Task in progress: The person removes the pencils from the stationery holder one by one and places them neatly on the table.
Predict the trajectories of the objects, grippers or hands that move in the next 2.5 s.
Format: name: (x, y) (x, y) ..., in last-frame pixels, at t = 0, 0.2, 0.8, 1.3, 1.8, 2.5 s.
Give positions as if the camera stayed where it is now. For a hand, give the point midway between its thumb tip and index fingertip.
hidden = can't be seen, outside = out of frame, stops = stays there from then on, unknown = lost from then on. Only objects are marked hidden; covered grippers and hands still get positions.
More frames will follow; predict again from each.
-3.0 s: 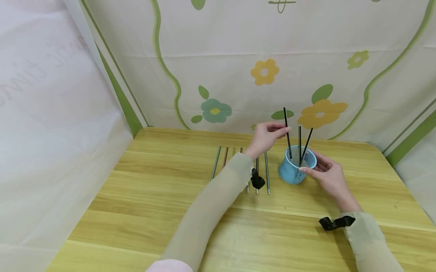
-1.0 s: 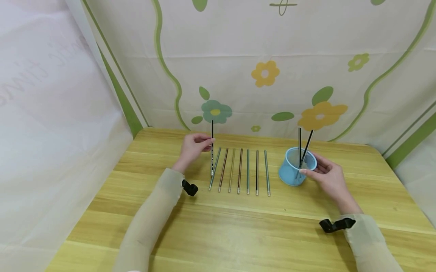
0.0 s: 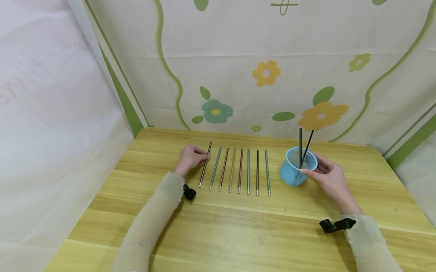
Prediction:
left hand: (208, 157) (208, 158) (209, 159) (209, 158) (212, 145) (253, 141)

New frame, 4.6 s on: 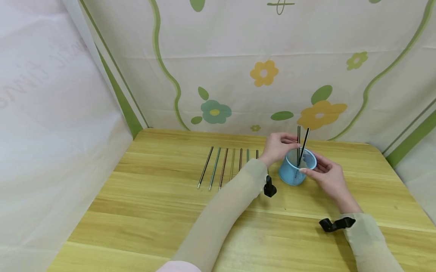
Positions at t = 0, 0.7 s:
black pencil: (298, 150) (294, 142)
left hand: (301, 142) (297, 134)

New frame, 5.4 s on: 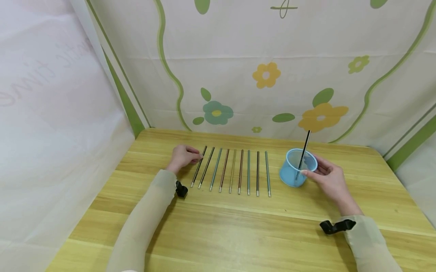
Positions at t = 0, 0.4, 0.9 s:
left hand: (200, 155) (203, 145) (222, 143)

